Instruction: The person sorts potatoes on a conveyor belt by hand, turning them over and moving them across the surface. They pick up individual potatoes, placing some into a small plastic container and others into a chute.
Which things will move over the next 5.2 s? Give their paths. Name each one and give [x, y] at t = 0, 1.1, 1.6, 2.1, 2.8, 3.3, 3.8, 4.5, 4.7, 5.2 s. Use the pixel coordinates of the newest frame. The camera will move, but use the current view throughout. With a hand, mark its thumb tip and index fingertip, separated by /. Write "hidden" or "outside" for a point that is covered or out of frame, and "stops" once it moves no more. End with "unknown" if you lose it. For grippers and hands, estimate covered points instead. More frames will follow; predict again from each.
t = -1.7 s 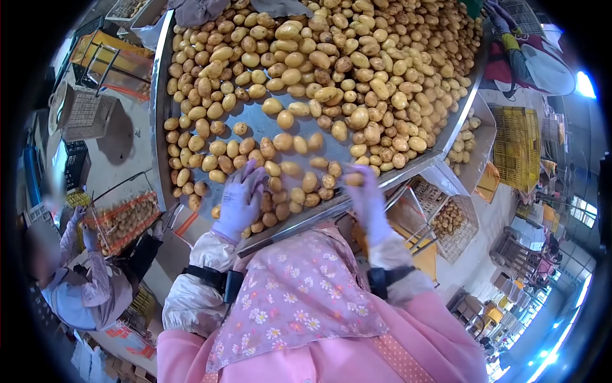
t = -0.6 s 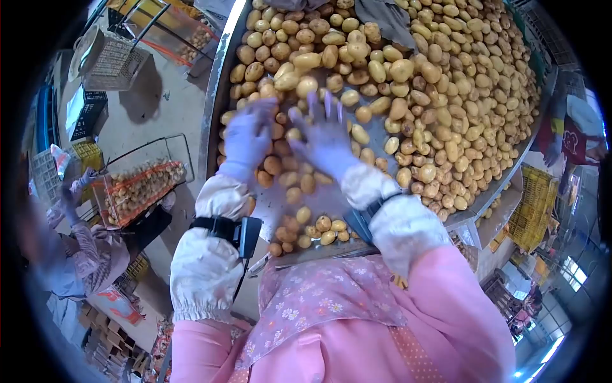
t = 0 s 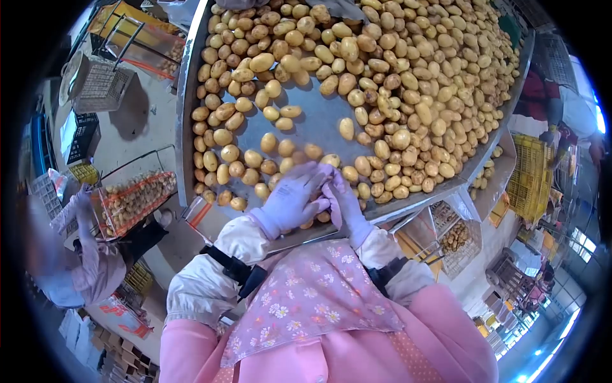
left hand: [318, 187]/[322, 165] [344, 188]/[344, 173] [264, 231]/[263, 214] [250, 213]/[250, 199] [263, 205]/[257, 184] [211, 189]/[203, 182] [273, 226]/[280, 211] [242, 196]/[240, 177] [233, 108]/[228, 93] [296, 215]/[305, 196]
right hand: [339, 173]/[329, 166] [407, 236]/[406, 225] [458, 222]/[470, 217] [331, 120]/[330, 97] [342, 198]/[340, 175] [357, 209]/[358, 189] [417, 243]/[424, 235] [337, 136]/[333, 111] [283, 89]/[291, 63] [330, 191]/[334, 166]

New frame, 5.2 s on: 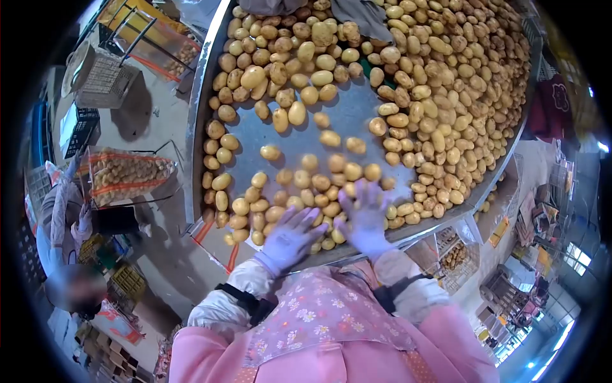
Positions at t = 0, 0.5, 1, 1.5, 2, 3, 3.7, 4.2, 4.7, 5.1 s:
left hand: [312, 240]/[323, 221] [258, 122]/[260, 110] [234, 148]/[237, 138] [277, 220]/[281, 203] [293, 245]/[299, 231] [254, 187]/[256, 172] [328, 242]/[334, 224] [247, 182]/[250, 167] [307, 177]/[308, 151] [276, 242]/[292, 228]
right hand: [346, 216]/[352, 191] [311, 126]/[309, 99] [302, 199]/[298, 185] [416, 259]/[426, 246] [330, 221]/[323, 203] [349, 226]/[349, 204] [428, 238]/[443, 224] [340, 110]/[344, 81] [349, 154]/[352, 125] [396, 187]/[405, 166]

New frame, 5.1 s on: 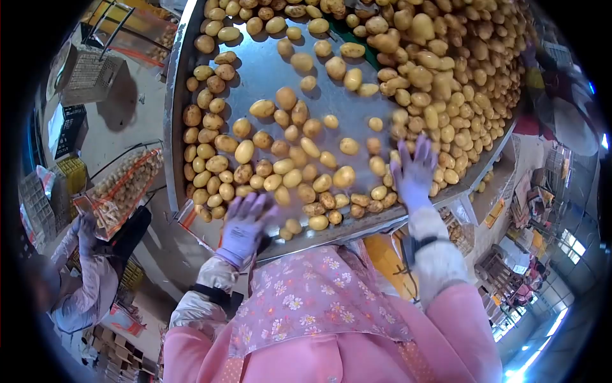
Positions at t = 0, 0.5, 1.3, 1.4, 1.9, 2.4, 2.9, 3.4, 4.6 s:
small yellow potato: hidden hidden hidden [333, 200] [389, 236] hidden hidden hidden hidden
left hand: [262, 225]/[277, 209] [277, 164]/[284, 142] [298, 149]/[303, 129] [327, 123]/[333, 108] [380, 244]/[387, 230] [273, 197]/[278, 174] [210, 202]/[211, 180] [241, 165]/[240, 135] [255, 173]/[258, 149]
right hand: [387, 165]/[396, 143] [348, 218]/[350, 195] [300, 178]/[305, 165] [320, 198]/[325, 188] [400, 231]/[386, 223] [417, 211]/[433, 197] [359, 138]/[369, 105] [329, 198]/[330, 168] [341, 67]/[363, 43]

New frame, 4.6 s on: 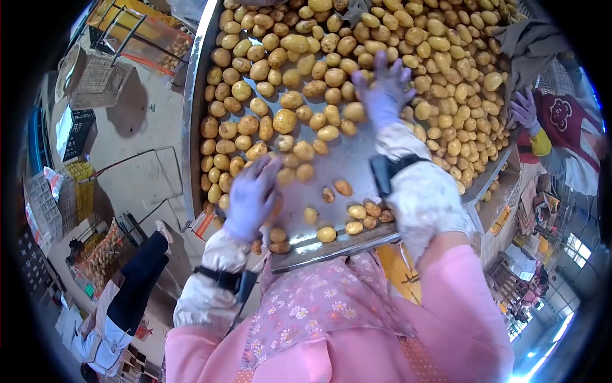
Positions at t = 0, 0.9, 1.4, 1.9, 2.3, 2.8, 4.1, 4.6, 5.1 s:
left hand: [273, 186]/[276, 162] [311, 236]/[322, 216] [336, 237]/[335, 214] [292, 182]/[285, 157] [259, 228]/[255, 209] [253, 184]/[250, 163] [320, 207]/[322, 186] [253, 162]/[239, 140] [268, 212]/[262, 205]
right hand: [355, 83]/[375, 60] [466, 246]/[475, 245] [357, 222]/[355, 210] [396, 198]/[409, 182] [354, 168]/[361, 135] [370, 211]/[377, 185] [330, 201]/[333, 178] [300, 179]/[304, 146] [373, 218]/[376, 201]

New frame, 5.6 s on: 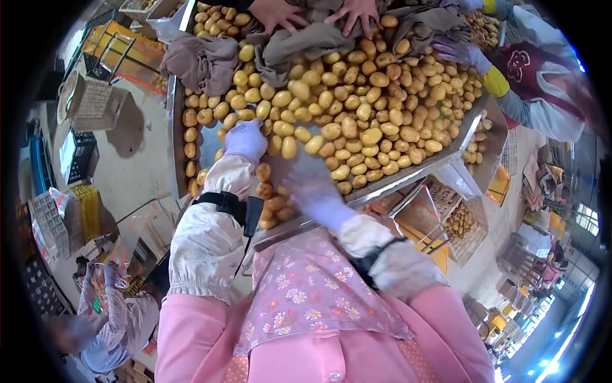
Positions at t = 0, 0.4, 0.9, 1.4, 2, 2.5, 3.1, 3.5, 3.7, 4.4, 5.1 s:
oblong yellow potato: hidden [319, 177] [421, 169] hidden hidden hidden hidden hidden hidden hidden hidden
left hand: [260, 136]/[258, 125] [312, 183]/[307, 158] [258, 154]/[244, 135] [217, 186]/[209, 168] [310, 197]/[309, 172] [292, 168]/[297, 148] [254, 177]/[256, 158] [289, 170]/[291, 147] [259, 208]/[262, 187] [248, 180]/[252, 160] [250, 205]/[250, 192]
right hand: [290, 198]/[289, 183] [350, 159]/[325, 154] [432, 148]/[427, 145] [298, 153]/[293, 117] [331, 186]/[330, 170] [364, 179]/[361, 164] [398, 212]/[399, 204] [301, 169]/[308, 142] [313, 191]/[302, 165] [340, 179]/[332, 164] [322, 171]/[312, 165]

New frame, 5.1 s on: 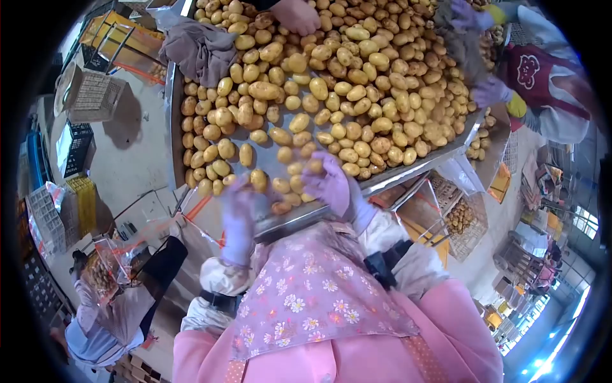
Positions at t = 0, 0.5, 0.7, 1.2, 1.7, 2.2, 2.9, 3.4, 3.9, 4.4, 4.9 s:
handful of small potatoes: hidden hidden hidden [331, 195] [417, 222] hidden hidden hidden hidden hidden hidden
large rough potato: hidden hidden hidden hidden hidden hidden hidden hidden [357, 159] [430, 166] hidden
left hand: [250, 196]/[249, 182] [312, 182]/[325, 165] [304, 184]/[311, 168] [232, 187]/[232, 168] [379, 217]/[386, 192] [284, 204]/[295, 185] [294, 194]/[294, 165] [215, 163]/[213, 147] [259, 137]/[259, 123] [281, 201]/[291, 182] [268, 153]/[269, 131]
right hand: [325, 162]/[315, 155] [404, 201]/[411, 183] [327, 158]/[324, 147] [323, 172]/[319, 177] [429, 208]/[411, 205] [300, 178]/[297, 149] [350, 153]/[355, 125] [291, 121]/[290, 98] [376, 141]/[348, 148] [437, 169]/[425, 168] [294, 158]/[303, 130]

